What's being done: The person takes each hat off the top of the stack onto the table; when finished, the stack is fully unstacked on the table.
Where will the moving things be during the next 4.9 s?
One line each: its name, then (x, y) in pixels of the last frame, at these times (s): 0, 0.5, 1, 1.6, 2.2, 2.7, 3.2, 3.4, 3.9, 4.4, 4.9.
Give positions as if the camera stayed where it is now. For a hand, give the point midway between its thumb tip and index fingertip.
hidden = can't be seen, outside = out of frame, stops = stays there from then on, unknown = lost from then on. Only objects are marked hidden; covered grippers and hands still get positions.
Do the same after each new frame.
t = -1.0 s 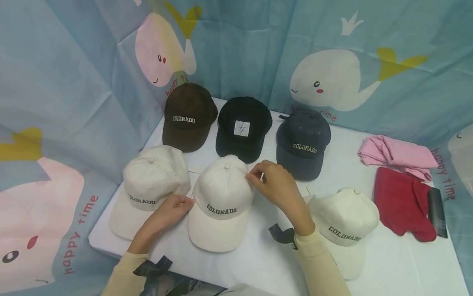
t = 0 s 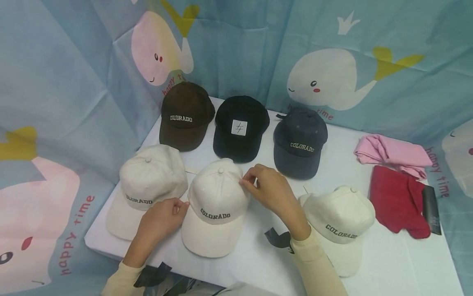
cream Colorado baseball cap: (341, 227) (341, 227) (341, 227) (341, 227) (341, 227) (343, 229) (340, 205) (332, 201) (316, 210) (311, 222) (307, 228)
left hand: (180, 209) (180, 209) (213, 216) (288, 227) (301, 218) (299, 230) (297, 199) (288, 193) (276, 210) (269, 224) (261, 225)
right hand: (238, 184) (239, 183) (270, 174) (371, 184) (371, 209) (365, 213) (369, 194) (362, 188) (345, 199) (338, 209) (333, 220)

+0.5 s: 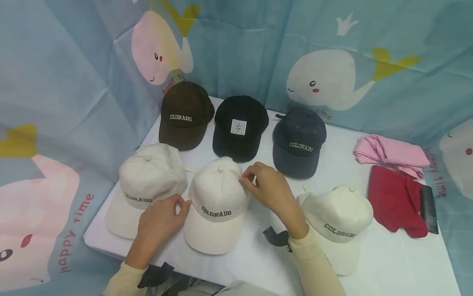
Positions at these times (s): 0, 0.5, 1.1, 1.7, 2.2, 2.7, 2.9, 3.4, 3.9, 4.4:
cream Colorado baseball cap: (339, 226) (339, 226) (339, 226) (339, 226) (341, 227) (338, 203) (330, 199) (315, 208) (310, 220) (306, 226)
left hand: (179, 207) (213, 215) (286, 225) (299, 217) (298, 229) (296, 199) (287, 193) (275, 209) (268, 223) (260, 224)
right hand: (238, 182) (269, 173) (369, 183) (369, 208) (363, 212) (367, 193) (360, 187) (343, 198) (336, 208) (331, 219)

